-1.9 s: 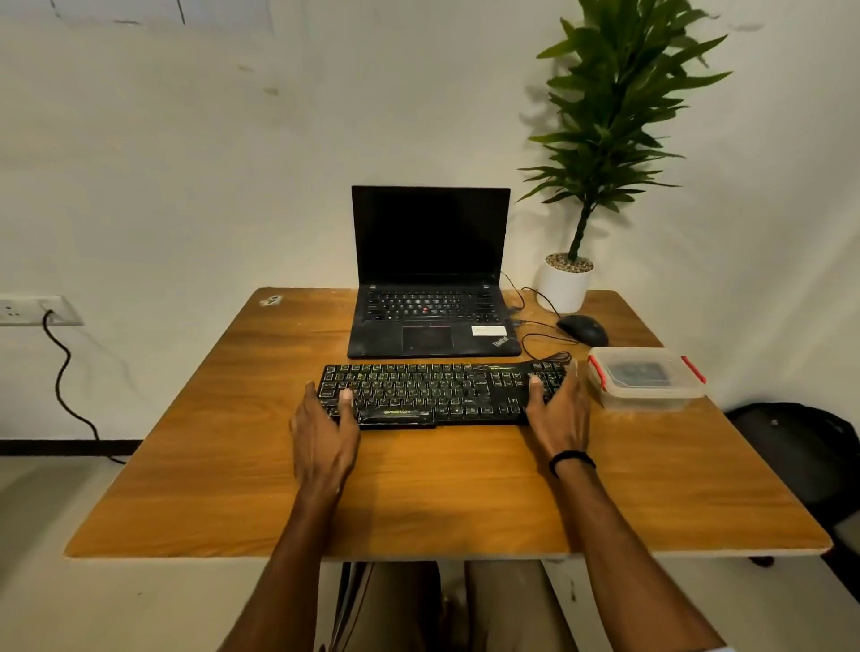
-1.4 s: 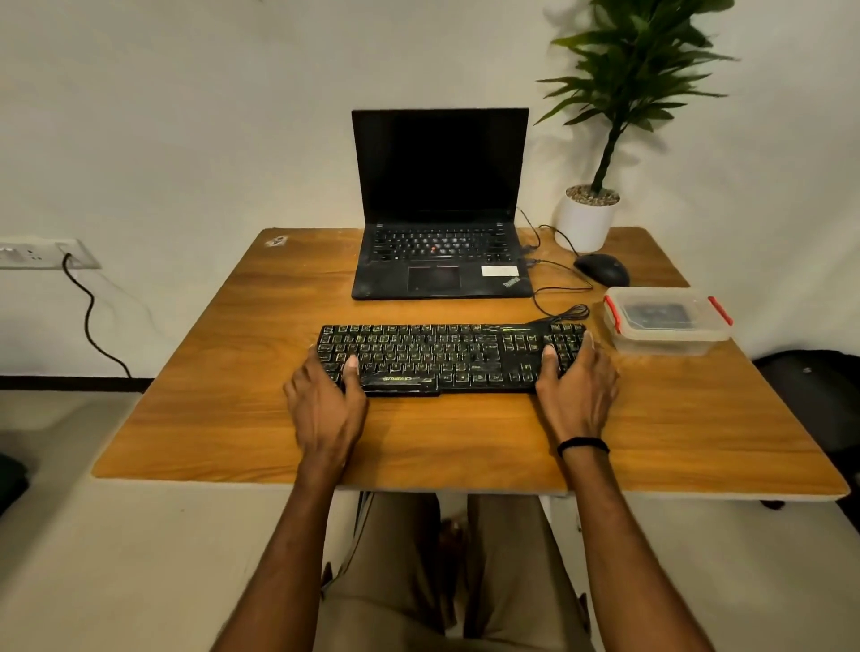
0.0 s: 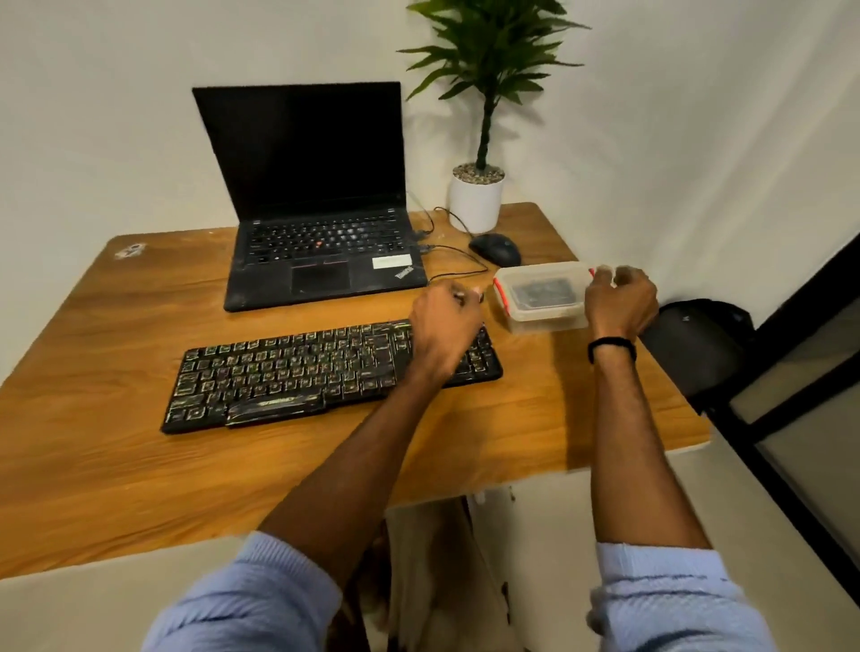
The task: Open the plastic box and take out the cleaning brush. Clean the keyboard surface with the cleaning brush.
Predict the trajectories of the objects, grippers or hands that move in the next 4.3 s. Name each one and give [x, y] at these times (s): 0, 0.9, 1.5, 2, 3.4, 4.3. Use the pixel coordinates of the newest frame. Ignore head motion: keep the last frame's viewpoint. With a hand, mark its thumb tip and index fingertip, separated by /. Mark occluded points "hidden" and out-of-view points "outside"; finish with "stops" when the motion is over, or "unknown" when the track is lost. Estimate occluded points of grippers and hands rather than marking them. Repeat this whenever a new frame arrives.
clear plastic box lid: [547, 289] [552, 291] [555, 286] [581, 370] [570, 372] [570, 372]
black cleaning brush: [544, 293] [544, 293] [544, 293] [544, 293] [492, 281] [355, 333]
left hand: [475, 289]/[469, 290] [500, 292]/[495, 305] [503, 291]/[503, 281] [519, 338]/[523, 347] [475, 282]/[474, 274] [342, 338]/[339, 326]
right hand: [606, 264]/[617, 270] [605, 280]/[603, 296] [613, 282]/[608, 282] [665, 305]/[631, 334] [486, 307]/[502, 277] [357, 336]/[345, 336]

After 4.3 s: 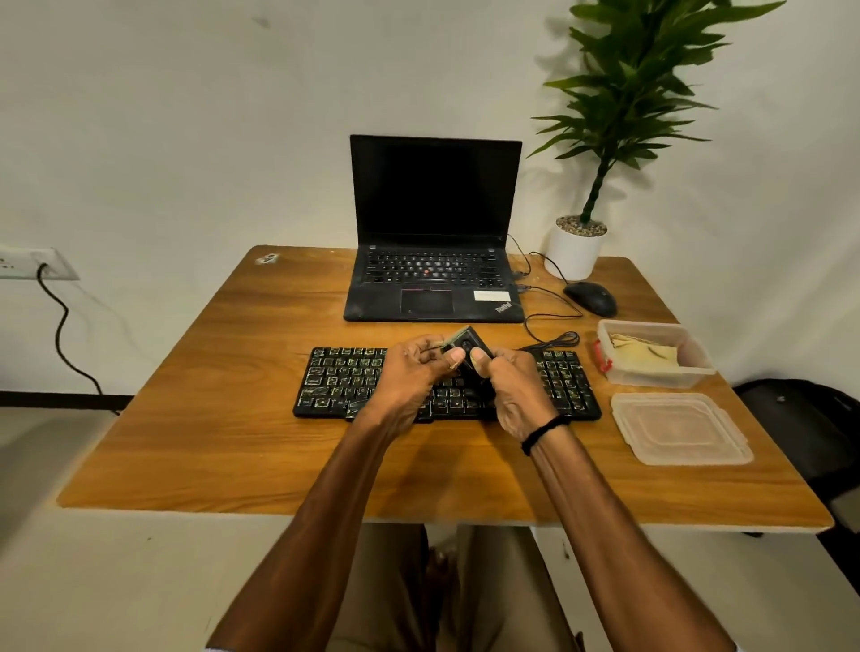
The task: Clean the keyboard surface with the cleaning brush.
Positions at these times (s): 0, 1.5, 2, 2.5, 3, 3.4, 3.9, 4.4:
black cleaning brush: [469, 355] [420, 324] [400, 320] [342, 319] [339, 318] [319, 320] stops
left hand: [460, 357]/[456, 347] [411, 344]/[401, 337] [330, 427]/[294, 335] [347, 425]/[302, 334] [345, 418]/[296, 331] [344, 416]/[289, 330] stops
right hand: [473, 357]/[464, 356] [423, 318]/[430, 322] [387, 319]/[401, 307] [327, 332]/[352, 302] [328, 330]/[341, 313] [311, 339]/[323, 316] [317, 342]/[323, 315] [321, 339]/[324, 314]

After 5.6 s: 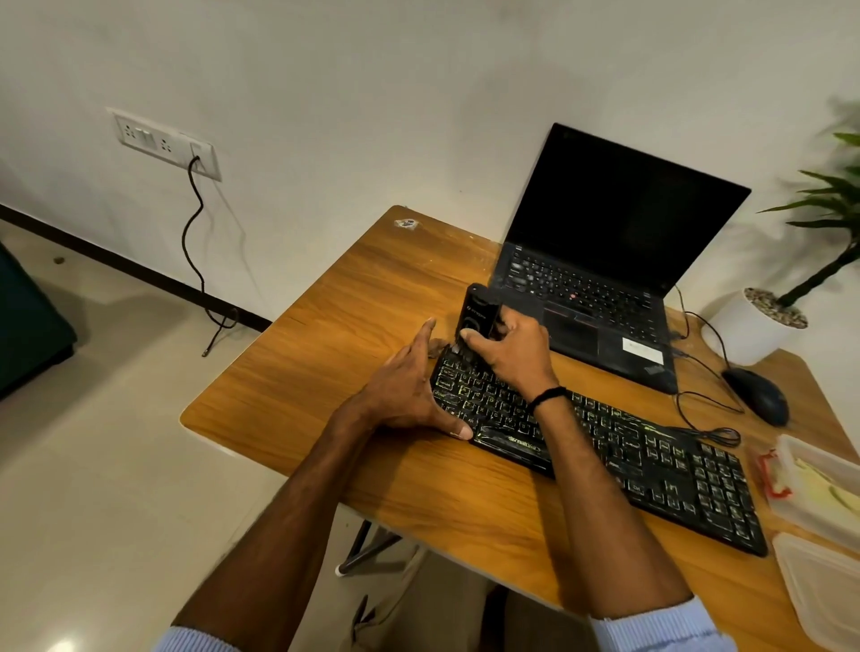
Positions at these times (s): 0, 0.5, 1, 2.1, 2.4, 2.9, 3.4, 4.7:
black cleaning brush: [477, 316] [456, 322] [479, 330] [548, 346] [538, 351] [519, 341] [508, 330] [494, 322]
right hand: [462, 335]/[474, 313] [448, 338]/[458, 313] [474, 347]/[486, 320] [533, 357]/[548, 337] [530, 364]/[546, 342] [514, 355]/[529, 331] [494, 341]/[508, 319] [480, 337]/[492, 317]

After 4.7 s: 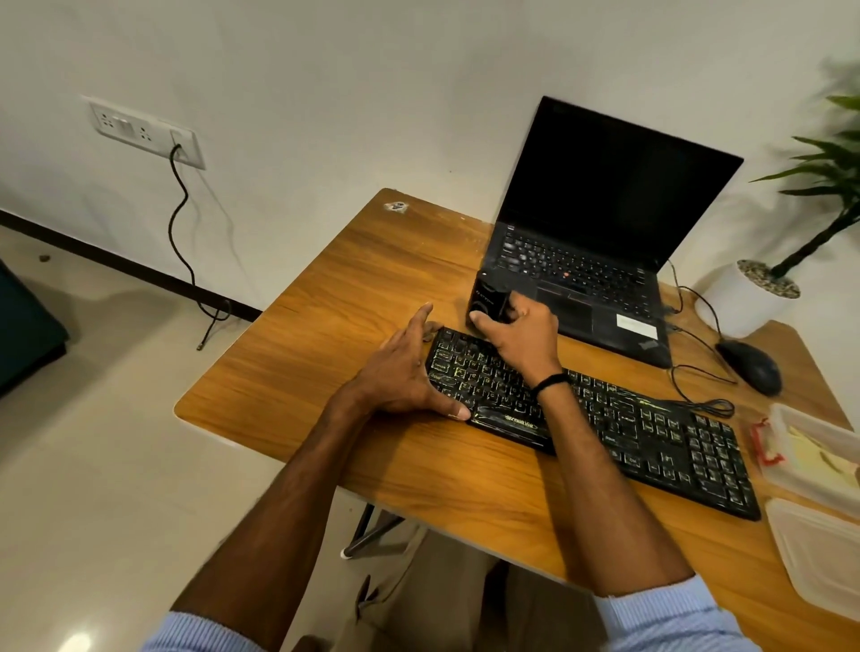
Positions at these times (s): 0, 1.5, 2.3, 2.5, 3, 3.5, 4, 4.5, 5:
black cleaning brush: [486, 301] [493, 312] [493, 317] [528, 324] [502, 319] [456, 306] [485, 316] [518, 319] [457, 309]
right hand: [473, 317]/[485, 296] [482, 322]/[494, 306] [486, 335]/[499, 308] [519, 342]/[529, 322] [495, 337]/[506, 318] [451, 330]/[458, 304] [479, 335]/[490, 309] [508, 339]/[520, 313] [450, 328]/[458, 306]

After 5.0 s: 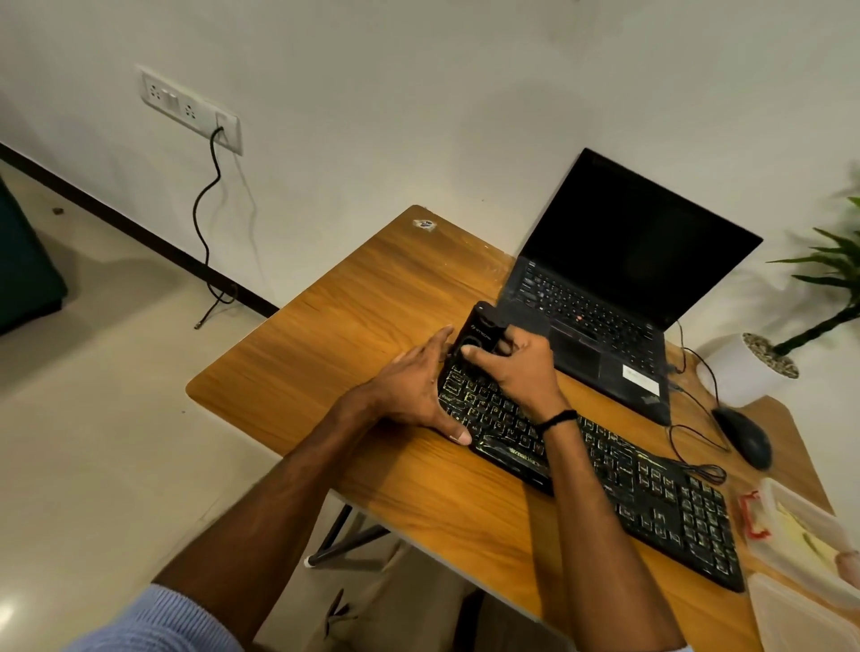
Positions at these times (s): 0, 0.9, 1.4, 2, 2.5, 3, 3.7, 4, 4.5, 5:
black cleaning brush: [477, 335] [474, 332] [487, 334] [472, 348] [473, 343] [489, 351] [474, 348] [482, 337] [479, 327] [457, 344]
left hand: [467, 437]/[450, 324] [460, 437]/[459, 319] [457, 434]/[455, 319] [463, 440]/[457, 327] [469, 440]/[459, 327] [467, 440]/[457, 323] [470, 439]/[459, 324] [467, 438]/[457, 322] [471, 438]/[459, 324] [471, 436]/[464, 339]
right hand: [467, 352]/[478, 331] [461, 351]/[470, 330] [472, 344]/[490, 331] [461, 364]/[472, 347] [460, 357]/[474, 353] [475, 371]/[487, 355] [463, 369]/[472, 352] [465, 355]/[477, 342] [463, 344]/[474, 338] [448, 364]/[456, 353]

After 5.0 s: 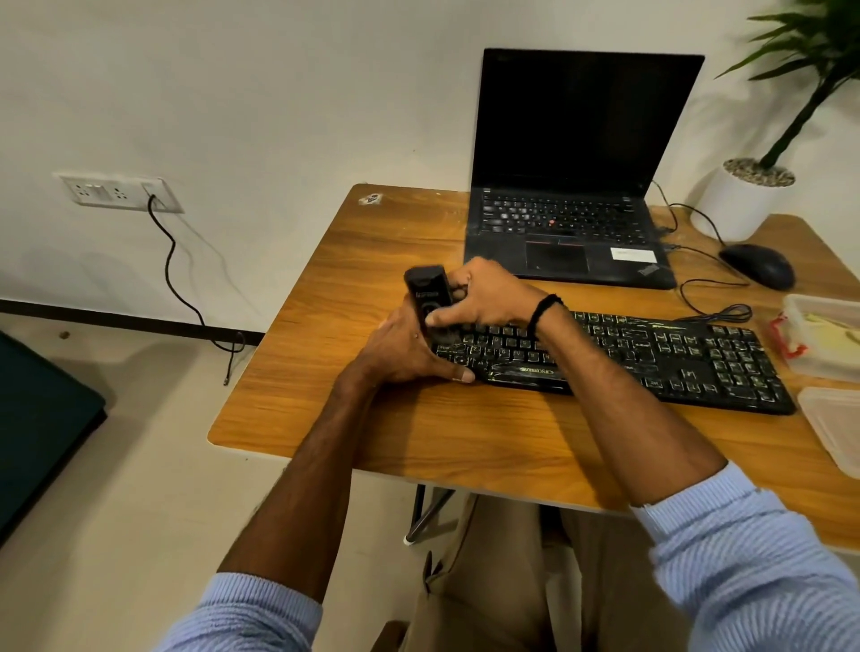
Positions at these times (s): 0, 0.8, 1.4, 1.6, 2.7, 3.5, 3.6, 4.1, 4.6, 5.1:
black cleaning brush: [431, 298] [427, 300] [454, 286] [474, 289] [444, 288] [450, 284] [454, 283] [458, 302] [469, 316] [456, 315]
left hand: [477, 376]/[441, 291] [462, 378]/[439, 291] [459, 385]/[420, 279] [459, 388]/[428, 279] [462, 385]/[435, 288] [462, 384]/[431, 283] [462, 384]/[428, 283] [463, 385]/[443, 291] [457, 381]/[448, 299] [458, 384]/[450, 306]
right hand: [430, 320]/[434, 307] [430, 321]/[431, 308] [446, 310]/[451, 285] [463, 314]/[466, 274] [433, 309]/[442, 292] [439, 306]/[448, 287] [442, 306]/[452, 287] [446, 333]/[451, 312] [462, 341]/[462, 317] [447, 339]/[453, 323]

